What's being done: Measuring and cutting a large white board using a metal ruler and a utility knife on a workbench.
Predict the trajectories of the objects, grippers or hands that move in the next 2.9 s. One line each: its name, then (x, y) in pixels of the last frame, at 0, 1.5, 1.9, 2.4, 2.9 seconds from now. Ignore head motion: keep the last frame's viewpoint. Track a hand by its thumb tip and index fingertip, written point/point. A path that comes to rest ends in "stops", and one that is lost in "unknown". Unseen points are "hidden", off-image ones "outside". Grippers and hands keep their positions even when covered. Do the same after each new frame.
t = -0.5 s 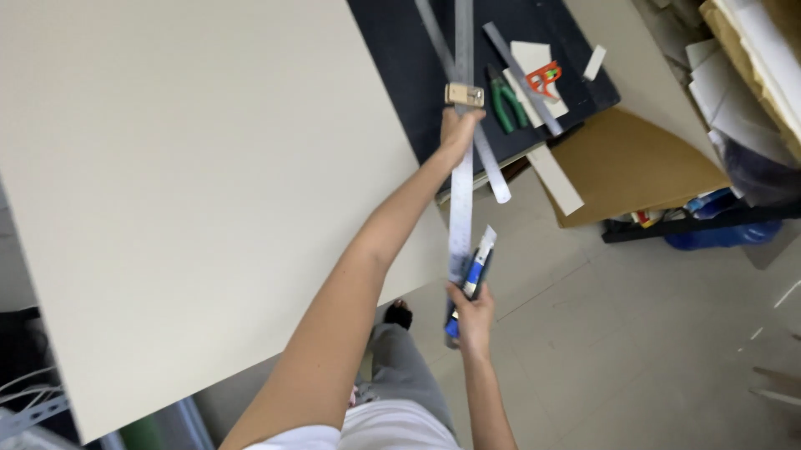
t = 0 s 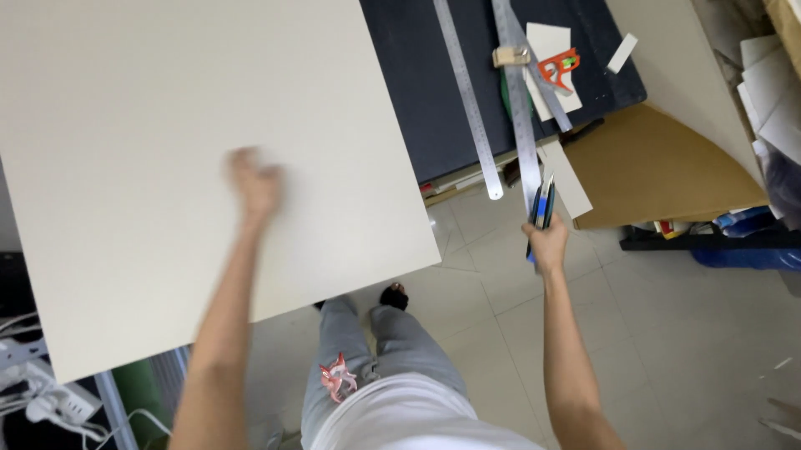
large white board: (206, 144) (213, 227) (206, 213) stops
blue utility knife: (541, 219) (509, 149) (361, 81) (302, 72) (258, 53)
plain steel ruler: (457, 63) (417, 21) (208, 28) (143, 41) (143, 41)
long steel ruler with wooden stop: (507, 27) (506, 7) stops
left hand: (275, 170)/(253, 153) (264, 403)/(276, 412) (252, 399)/(272, 407) (191, 208)/(162, 200) (161, 62)/(93, 29)
right hand: (525, 231)/(533, 224) (491, 159)/(499, 144) (360, 109)/(358, 92) (300, 86)/(304, 79) (276, 64)/(252, 39)

